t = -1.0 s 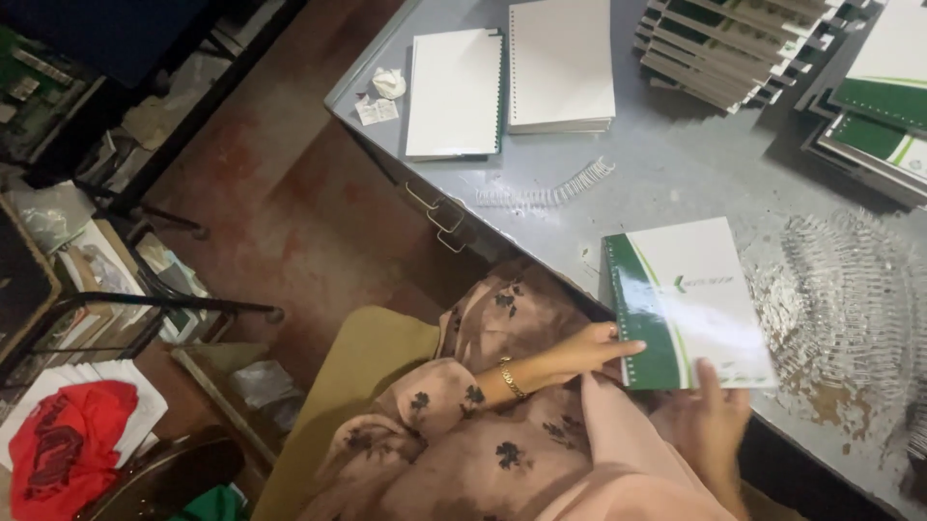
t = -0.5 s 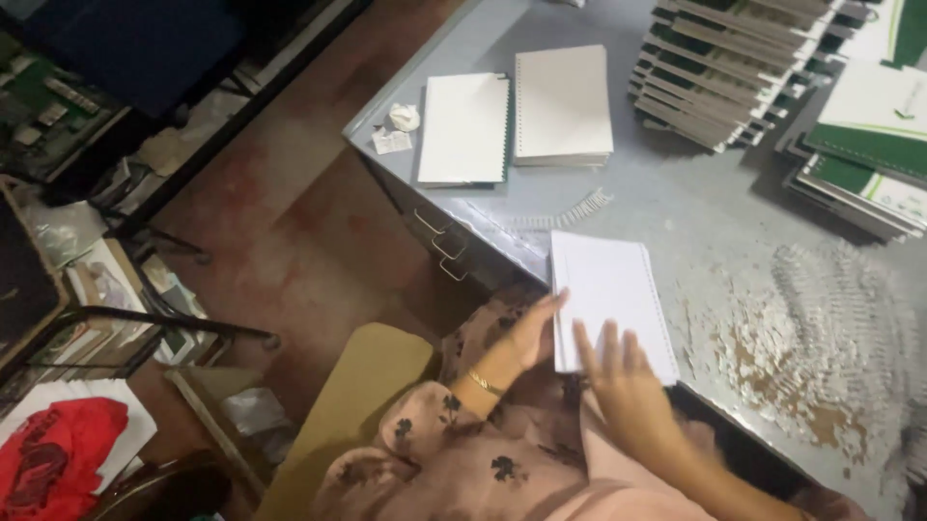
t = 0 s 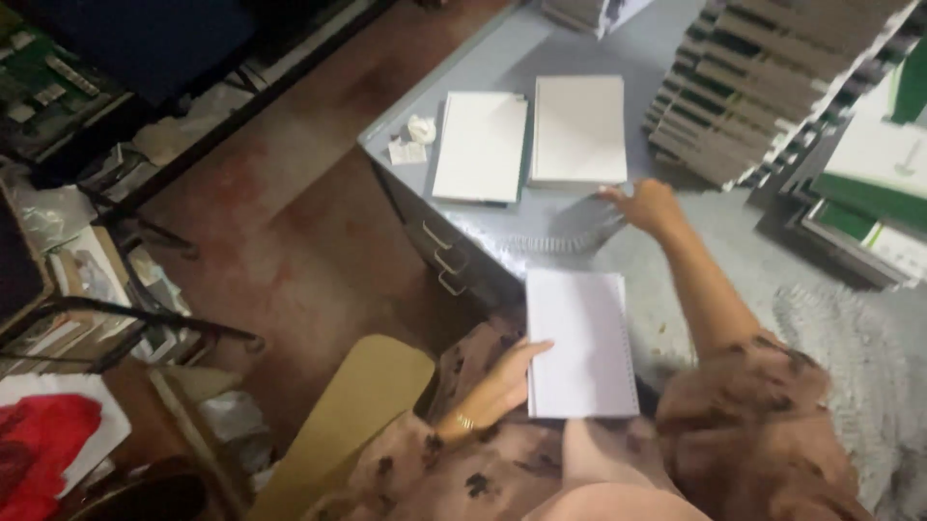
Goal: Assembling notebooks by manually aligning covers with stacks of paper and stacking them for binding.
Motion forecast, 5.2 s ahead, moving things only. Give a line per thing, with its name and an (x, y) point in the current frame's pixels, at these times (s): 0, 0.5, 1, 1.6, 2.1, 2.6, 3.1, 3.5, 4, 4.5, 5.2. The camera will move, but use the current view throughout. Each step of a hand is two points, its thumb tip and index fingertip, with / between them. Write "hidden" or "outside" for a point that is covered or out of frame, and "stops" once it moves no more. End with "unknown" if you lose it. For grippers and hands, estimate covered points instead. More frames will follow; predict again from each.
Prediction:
paper stack with green and white notebook cover: (581, 343) (573, 347) (552, 348) (583, 353) (673, 341) (685, 333) (681, 345) (694, 343) (692, 341) (689, 345) (691, 359)
white punched cover sheet: (579, 129) (595, 129) (604, 339) (598, 350) (691, 332) (702, 326) (697, 338) (710, 336) (710, 335) (707, 334) (712, 340)
left hand: (562, 344)/(559, 331) (547, 351)/(559, 341) (551, 359)/(560, 349) (552, 343)/(562, 336) (611, 323)/(584, 273) (629, 330)/(603, 285) (621, 322)/(618, 304) (629, 326)/(626, 293) (622, 320)/(620, 295) (623, 322)/(622, 305) (627, 315)/(624, 311)
right hand: (606, 184)/(630, 189) (632, 168)/(638, 175) (597, 407)/(583, 376) (567, 436)/(571, 392) (693, 387)/(702, 376) (708, 377)/(768, 342) (711, 380)/(732, 364) (798, 393)/(831, 370) (790, 382)/(796, 380) (793, 400)/(786, 383) (733, 378)/(731, 374)

